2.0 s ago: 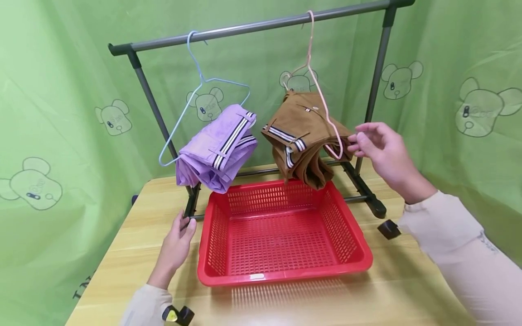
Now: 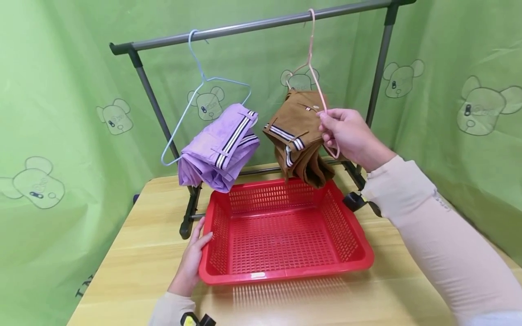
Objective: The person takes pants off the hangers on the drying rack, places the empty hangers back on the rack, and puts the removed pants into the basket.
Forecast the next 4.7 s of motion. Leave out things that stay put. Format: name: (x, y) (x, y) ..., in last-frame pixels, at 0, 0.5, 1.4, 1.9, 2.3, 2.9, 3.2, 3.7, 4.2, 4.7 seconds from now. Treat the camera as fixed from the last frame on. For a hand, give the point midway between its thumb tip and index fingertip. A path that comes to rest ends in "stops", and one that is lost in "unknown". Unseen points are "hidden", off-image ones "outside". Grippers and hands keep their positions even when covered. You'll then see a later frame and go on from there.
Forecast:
pink wire hanger: (312, 70) (310, 68) (312, 67) (315, 66) (315, 66) (319, 63) (322, 63) (320, 65) (327, 62) (328, 63)
brown folded pants: (300, 136) (300, 136) (302, 135) (306, 135) (305, 135) (309, 132) (312, 133) (312, 135) (317, 134) (318, 134)
right hand: (329, 118) (330, 114) (337, 111) (341, 109) (342, 109) (346, 107) (348, 108) (349, 112) (356, 109) (357, 111)

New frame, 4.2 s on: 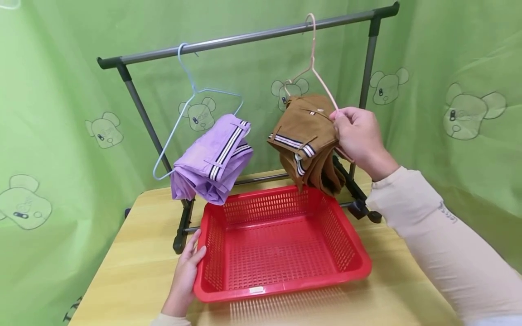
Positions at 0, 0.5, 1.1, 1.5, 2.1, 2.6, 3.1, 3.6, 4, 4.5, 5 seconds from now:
pink wire hanger: (314, 72) (315, 72) (318, 68) (320, 66) (324, 57) (326, 59) (329, 63) (326, 67) (323, 69) (325, 72) (316, 74)
brown folded pants: (306, 141) (307, 142) (310, 140) (311, 139) (315, 134) (317, 136) (320, 140) (318, 144) (316, 146) (316, 147) (311, 148)
left hand: (215, 235) (215, 235) (214, 235) (215, 236) (214, 236) (208, 228) (214, 216) (226, 200) (237, 189) (260, 177) (278, 171)
right hand: (344, 117) (346, 118) (349, 116) (351, 114) (356, 109) (359, 110) (365, 115) (365, 119) (362, 120) (365, 126) (360, 127)

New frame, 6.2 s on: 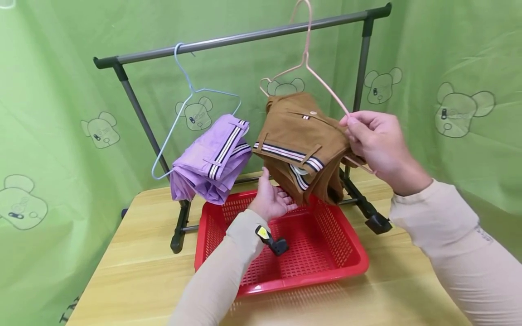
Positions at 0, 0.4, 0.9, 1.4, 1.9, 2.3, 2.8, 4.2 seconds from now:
pink wire hanger: (307, 66) (303, 70) (301, 74) (302, 78) (302, 78) (303, 79) (300, 83) (304, 85)
brown folded pants: (302, 145) (298, 147) (297, 151) (297, 154) stops
left hand: (290, 177) (293, 170) (286, 164) (291, 159) (291, 157) (295, 157) (296, 157) (302, 157)
right hand: (353, 124) (350, 128) (349, 132) (350, 134) (349, 135) (351, 136) (349, 138) (353, 139)

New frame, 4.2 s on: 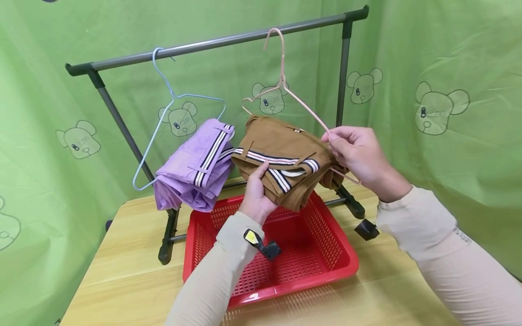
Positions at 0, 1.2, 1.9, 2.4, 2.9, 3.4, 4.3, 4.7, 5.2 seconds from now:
pink wire hanger: (284, 88) (287, 89) (287, 94) (288, 103) (290, 104) (288, 106) (287, 109) stops
brown folded pants: (282, 159) (282, 160) (283, 160) (281, 160) (278, 159) (276, 159) (272, 159) stops
left hand: (287, 160) (282, 159) (282, 158) (281, 156) (278, 157) (276, 157) (272, 157) stops
right hand: (335, 140) (335, 142) (335, 147) (335, 151) stops

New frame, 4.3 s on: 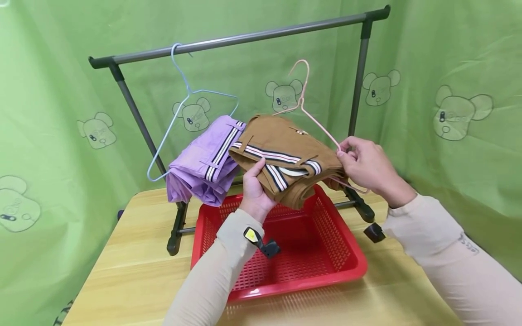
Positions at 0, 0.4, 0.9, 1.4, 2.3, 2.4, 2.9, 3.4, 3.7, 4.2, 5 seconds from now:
pink wire hanger: (301, 108) (300, 109) (301, 109) (304, 107) (307, 106) (307, 106) (307, 105) (309, 106) (309, 107) (311, 107) (314, 101)
brown folded pants: (283, 158) (283, 157) (282, 157) (282, 155) (280, 154) (280, 154) (278, 152) (275, 152) (275, 152) (273, 151) (272, 147)
left hand: (283, 156) (283, 156) (282, 155) (280, 155) (277, 152) (277, 152) (274, 150) (271, 150) (270, 148) (269, 147) (265, 146)

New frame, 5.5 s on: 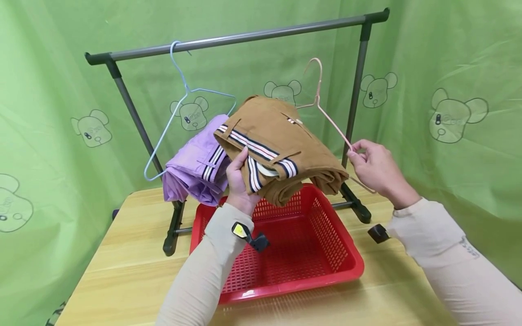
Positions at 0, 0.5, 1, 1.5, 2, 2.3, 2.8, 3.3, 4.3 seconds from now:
pink wire hanger: (317, 105) (321, 104) (323, 101) (319, 99) (318, 99) (319, 97) (320, 93) (321, 90) (321, 86)
brown folded pants: (276, 148) (279, 154) (279, 159) (280, 170) (280, 177) (281, 180) (281, 187) (283, 194) (289, 208)
left hand: (267, 143) (269, 148) (270, 153) (270, 160) (270, 167) (271, 170) (274, 174) (277, 179) (283, 191)
right hand: (359, 154) (361, 153) (362, 152) (359, 148) (359, 148) (361, 146) (362, 143) (362, 141) (364, 136)

